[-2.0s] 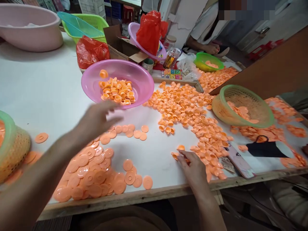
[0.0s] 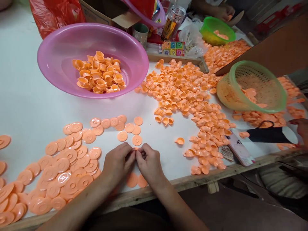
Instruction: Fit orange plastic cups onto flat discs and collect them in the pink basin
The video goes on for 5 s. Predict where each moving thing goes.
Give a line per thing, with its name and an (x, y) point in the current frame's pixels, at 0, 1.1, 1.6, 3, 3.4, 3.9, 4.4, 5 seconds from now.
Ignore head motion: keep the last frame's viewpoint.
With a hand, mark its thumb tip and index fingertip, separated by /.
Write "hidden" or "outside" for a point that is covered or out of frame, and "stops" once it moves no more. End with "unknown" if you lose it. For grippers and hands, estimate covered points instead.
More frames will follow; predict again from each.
orange plastic cup: (137, 150) (138, 171) (137, 169) hidden hidden hidden hidden hidden
flat orange disc: (134, 150) (137, 166) (138, 164) hidden hidden hidden hidden hidden
orange plastic cup: (180, 141) (180, 141) (180, 141) (136, 154) (137, 151) (132, 152) (136, 163) (133, 150)
flat orange disc: hidden hidden hidden (134, 156) (136, 151) (130, 153) (135, 159) (131, 146)
left hand: (134, 152)/(132, 158) (137, 176)/(142, 164) (139, 170)/(144, 162) (134, 155)/(135, 155) (132, 155)/(133, 158) (133, 154)/(135, 149) (140, 168)/(140, 157) (130, 146)/(132, 139)
right hand: (138, 151)/(139, 157) (144, 168)/(139, 163) (141, 166)/(138, 163) (139, 153)/(141, 157) (137, 152)/(140, 158) (136, 152)/(137, 157) (143, 164)/(139, 167) (137, 155)/(134, 155)

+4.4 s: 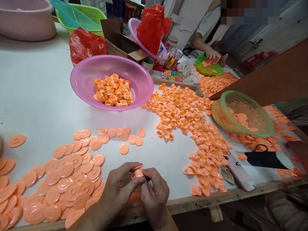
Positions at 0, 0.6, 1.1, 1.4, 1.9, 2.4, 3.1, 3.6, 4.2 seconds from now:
orange plastic cup: (139, 173) (137, 159) hidden hidden hidden hidden hidden hidden hidden
flat orange disc: (138, 168) (136, 154) hidden hidden hidden hidden hidden hidden hidden
orange plastic cup: hidden hidden (167, 136) (159, 135) (141, 169) (138, 161) (137, 168) (133, 184) (86, 85)
flat orange disc: hidden hidden hidden hidden (137, 165) (136, 162) (136, 165) (132, 178) (84, 84)
left hand: (142, 178)/(143, 167) (136, 153)/(138, 147) (101, 130)/(104, 127) (103, 134)/(104, 132) (137, 166)/(136, 164) (134, 163)/(136, 165) (136, 170)/(135, 158) (135, 189)/(138, 175) (94, 96)/(89, 79)
right hand: (146, 175)/(141, 177) (140, 165)/(138, 164) (169, 136)/(167, 135) (162, 134)/(159, 135) (142, 163)/(143, 166) (138, 161)/(140, 168) (142, 170)/(138, 172) (140, 182)/(135, 179) (141, 181)/(138, 176)

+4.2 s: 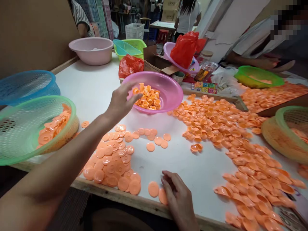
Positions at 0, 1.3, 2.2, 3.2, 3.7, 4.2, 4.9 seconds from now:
orange plastic cup: (194, 148) (194, 148) (194, 149) (171, 157) (167, 141) hidden hidden
flat orange disc: hidden hidden (168, 158) (170, 156) (166, 142) hidden hidden
orange plastic cup: (199, 148) (199, 148) (199, 148) (199, 148) (199, 148) (172, 156) (160, 154)
left hand: (140, 98)/(138, 87) (148, 173)/(152, 150) (160, 160)/(164, 158) (167, 155)/(167, 160) (163, 135)/(164, 139) (150, 155)/(153, 155) (158, 154)/(157, 159)
right hand: (165, 177)/(162, 173) (164, 161)/(159, 150) (195, 150)/(191, 145) (173, 157)/(173, 161) (188, 150)/(185, 151) (175, 153)/(175, 154) (163, 155)/(164, 159)

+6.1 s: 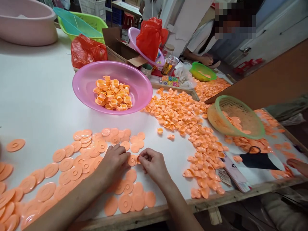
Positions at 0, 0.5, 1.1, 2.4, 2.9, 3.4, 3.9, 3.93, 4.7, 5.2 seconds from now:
orange plastic cup: (139, 160) (134, 158) (133, 154) hidden hidden hidden hidden hidden hidden hidden
orange plastic cup: (160, 131) (160, 131) (160, 131) (138, 161) (135, 158) (129, 135) hidden hidden hidden hidden
flat orange disc: hidden hidden hidden (134, 162) (133, 159) (128, 134) hidden hidden hidden hidden
orange plastic cup: (171, 137) (171, 137) (171, 137) (171, 137) (171, 137) (171, 137) (158, 152) (157, 154) (138, 162) (136, 163)
flat orange disc: hidden hidden hidden hidden hidden hidden (130, 176) (131, 174) (134, 166) (134, 167)
left hand: (129, 159)/(128, 163) (133, 160)/(131, 163) (130, 159)/(129, 166) (132, 163)/(133, 163) (135, 159)/(135, 160) (127, 133)/(125, 129) (124, 180)/(130, 178) (126, 178)/(131, 174) (132, 168)/(132, 169) (133, 166)/(133, 169)
right hand: (141, 157)/(141, 159) (137, 158)/(137, 162) (135, 157)/(137, 163) (141, 160)/(141, 163) (139, 160)/(140, 164) (161, 143)/(158, 142) (158, 150)/(158, 148) (157, 152)/(157, 150) (138, 161)/(139, 161) (135, 162)/(138, 168)

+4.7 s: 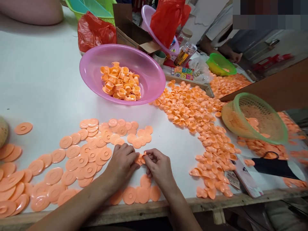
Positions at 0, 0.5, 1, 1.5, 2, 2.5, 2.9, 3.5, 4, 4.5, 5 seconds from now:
orange plastic cup: hidden hidden hidden (176, 125) (172, 128) (183, 139) (154, 162) (148, 160) (147, 159) (145, 158) (142, 149)
flat orange disc: hidden hidden hidden hidden (132, 155) (148, 161) (147, 161) (146, 162) (145, 162) (143, 157) (140, 151)
left hand: (137, 161)/(137, 162) (138, 160)/(138, 162) (137, 159)/(133, 168) (137, 120)/(136, 118) (131, 159)/(134, 160) (138, 159)/(143, 159) (144, 162)/(145, 163) (143, 162)/(145, 163) (137, 159)/(138, 166) (143, 160)/(144, 165) (136, 144)/(139, 147)
right hand: (144, 155)/(145, 155) (141, 156)/(144, 162) (140, 158)/(140, 164) (179, 122)/(178, 119) (175, 127)/(172, 123) (178, 136)/(180, 137) (154, 159)/(155, 157) (150, 158)/(150, 163) (150, 159)/(149, 165) (146, 158)/(146, 165) (152, 153)/(150, 151)

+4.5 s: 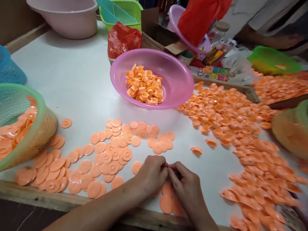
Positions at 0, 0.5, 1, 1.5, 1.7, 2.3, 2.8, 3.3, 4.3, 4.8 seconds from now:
orange plastic cup: (167, 166) (165, 156) hidden hidden hidden hidden hidden hidden hidden hidden
flat orange disc: (166, 165) (164, 158) hidden hidden hidden hidden hidden hidden hidden hidden
orange plastic cup: (196, 151) (196, 151) (191, 152) (191, 162) (183, 161) (159, 166) (159, 163) hidden hidden hidden
flat orange disc: hidden hidden hidden (160, 159) (160, 166) (159, 168) (159, 164) hidden hidden hidden
orange plastic cup: (211, 143) (211, 143) (211, 143) (211, 143) (211, 143) (211, 143) (211, 143) (209, 140) (156, 158) (156, 156)
left hand: (165, 168)/(166, 174) (160, 150)/(162, 154) (133, 144)/(137, 144) (150, 158)/(156, 153) (154, 163)/(160, 164) (157, 168)/(158, 170) (158, 166)/(155, 173) (148, 101)/(147, 101) (153, 161)/(157, 161) (153, 157)/(156, 162)
right hand: (169, 167)/(169, 174) (177, 163)/(174, 160) (197, 147)/(194, 144) (191, 160)/(190, 159) (186, 164)/(183, 159) (167, 167)/(164, 171) (162, 165)/(162, 170) (211, 142)/(206, 137) (160, 161)/(162, 167) (158, 158)/(158, 163)

